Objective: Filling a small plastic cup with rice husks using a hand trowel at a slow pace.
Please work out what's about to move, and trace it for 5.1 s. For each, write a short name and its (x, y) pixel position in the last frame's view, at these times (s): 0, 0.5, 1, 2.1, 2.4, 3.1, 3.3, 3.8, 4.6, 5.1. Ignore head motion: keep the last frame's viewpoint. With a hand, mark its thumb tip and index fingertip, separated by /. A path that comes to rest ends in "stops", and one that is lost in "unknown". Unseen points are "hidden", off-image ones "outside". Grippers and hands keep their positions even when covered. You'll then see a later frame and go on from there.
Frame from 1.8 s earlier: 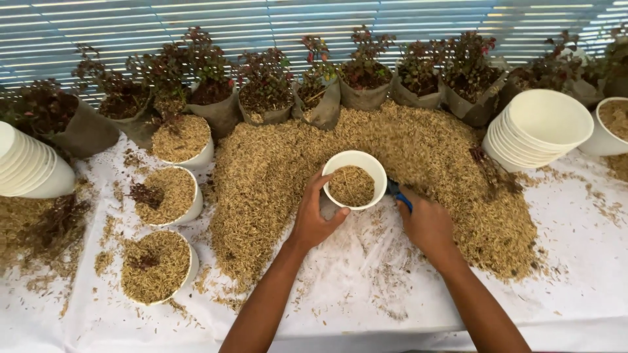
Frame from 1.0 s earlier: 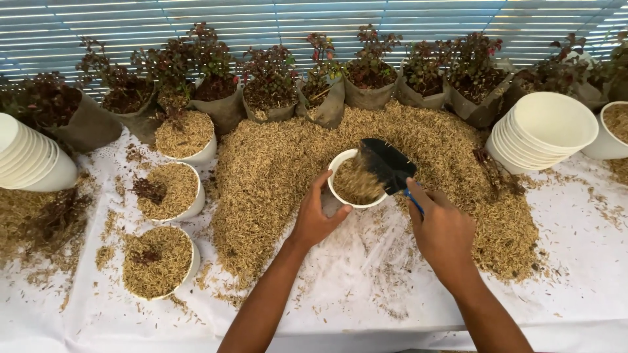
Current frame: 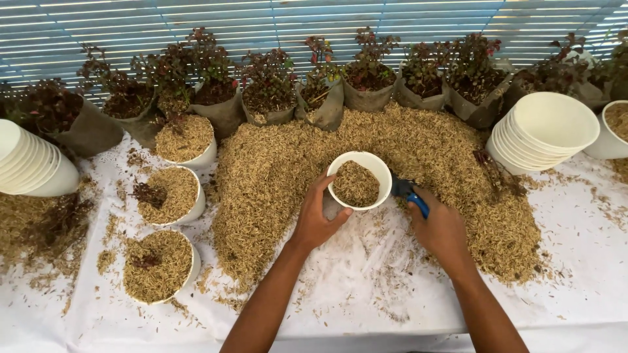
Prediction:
hand trowel with blue handle: (403, 188) (400, 180) (407, 150) (419, 176) (416, 176) (414, 179) (400, 184) (406, 182) (402, 173) (396, 177)
right hand: (405, 209)/(407, 192) (409, 207)/(410, 186) (417, 170)/(406, 167) (397, 174)/(393, 170) (400, 178)/(396, 168) (394, 186)/(390, 177) (385, 193)/(382, 182) (386, 189)/(389, 174) (380, 183)/(387, 163) (376, 186)/(375, 171)

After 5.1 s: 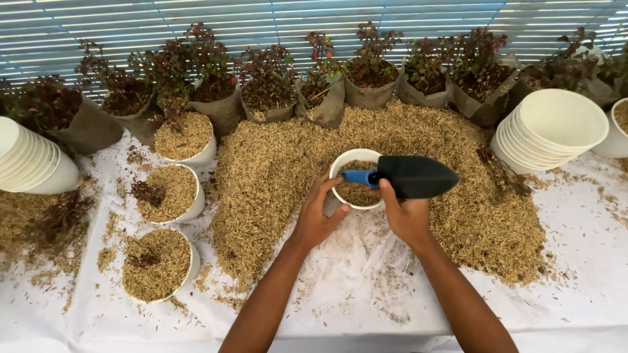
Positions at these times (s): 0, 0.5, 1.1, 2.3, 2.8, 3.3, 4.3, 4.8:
hand trowel with blue handle: (395, 176) (396, 179) (391, 183) (422, 177) (420, 172) (407, 170) (395, 182) (419, 173)
right hand: (375, 186)/(374, 170) (378, 186)/(371, 183) (380, 186)/(369, 202) (413, 176)/(394, 189) (407, 174)/(397, 175) (387, 180)/(393, 160) (375, 186)/(370, 181) (399, 179)/(397, 173)

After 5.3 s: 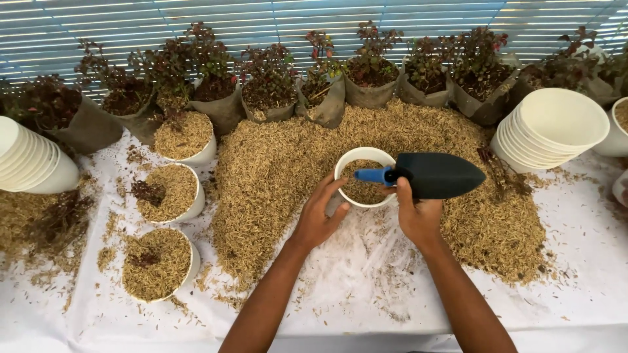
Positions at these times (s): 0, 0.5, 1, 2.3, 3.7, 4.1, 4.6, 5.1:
hand trowel with blue handle: (415, 176) (413, 174) (396, 181) (432, 174) (423, 172) (410, 175) (401, 184) (418, 178)
right hand: (398, 185)/(397, 168) (391, 184)/(398, 166) (381, 188)/(373, 183) (427, 176)/(415, 166) (411, 180)/(403, 166) (390, 183)/(397, 162) (386, 187)/(373, 193) (411, 181)/(397, 189)

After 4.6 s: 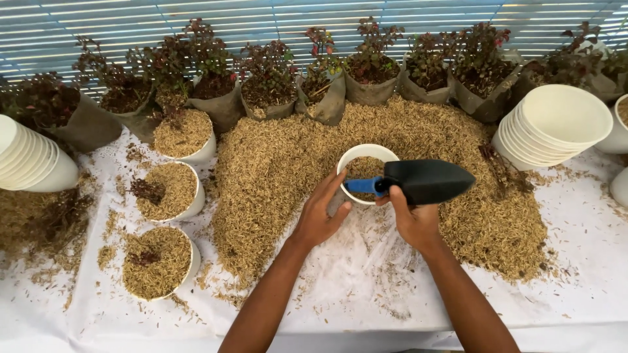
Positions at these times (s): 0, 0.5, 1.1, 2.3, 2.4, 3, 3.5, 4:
hand trowel with blue handle: (402, 182) (419, 176) (431, 174) (407, 174) (405, 175) (424, 181) (430, 174) (433, 176)
right hand: (388, 185)/(374, 191) (413, 179)/(398, 188) (411, 180)/(414, 164) (394, 183)/(396, 165) (391, 188)/(395, 170) (411, 178)/(397, 185) (420, 176)/(414, 160) (428, 178)/(405, 196)

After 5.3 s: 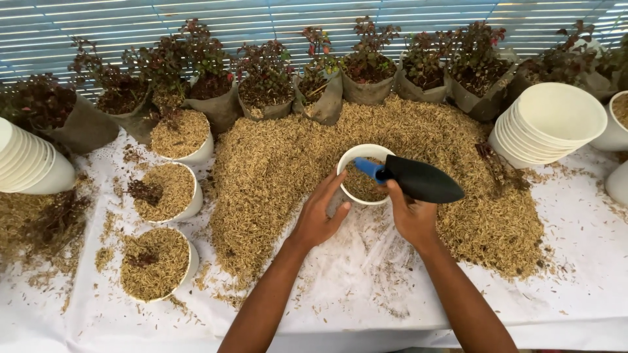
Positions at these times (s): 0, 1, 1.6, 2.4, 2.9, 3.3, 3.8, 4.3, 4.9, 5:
hand trowel with blue handle: (400, 176) (409, 176) (413, 171) (422, 176) (413, 176) (448, 163) (438, 164) (416, 208) (401, 191) (401, 192)
small white plastic cup: (367, 177) (367, 178) (368, 176) (368, 176) (367, 177) (365, 177) (353, 173) stops
left hand: (348, 203)/(345, 171) (347, 203)/(343, 170) (347, 204)/(343, 171) (347, 204)/(346, 174) (348, 204)/(345, 173) (348, 204)/(342, 178) (335, 194)/(333, 177) (343, 199)/(331, 171) stops
right hand: (385, 188)/(383, 173) (403, 176)/(385, 185) (403, 179)/(412, 155) (416, 176)/(404, 185) (398, 183)/(395, 170) (466, 163)/(447, 156) (454, 155)/(428, 160) (416, 242)/(415, 219) (397, 207)/(404, 189) (399, 209)/(405, 191)

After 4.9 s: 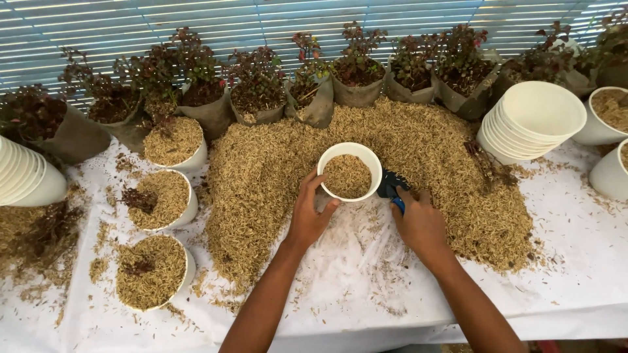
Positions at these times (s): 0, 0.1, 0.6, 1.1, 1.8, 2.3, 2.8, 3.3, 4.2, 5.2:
hand trowel with blue handle: (394, 191) (395, 192) (391, 184) (403, 182) (409, 227) (394, 184) (414, 184) (407, 160) (426, 166) (408, 169)
right hand: (391, 206)/(397, 190) (393, 208)/(398, 191) (392, 199)/(395, 183) (411, 203)/(412, 182) (417, 245)/(415, 230) (396, 203)/(397, 190) (421, 207)/(423, 187) (409, 187)/(414, 167) (414, 164)/(405, 156) (392, 170)/(387, 164)

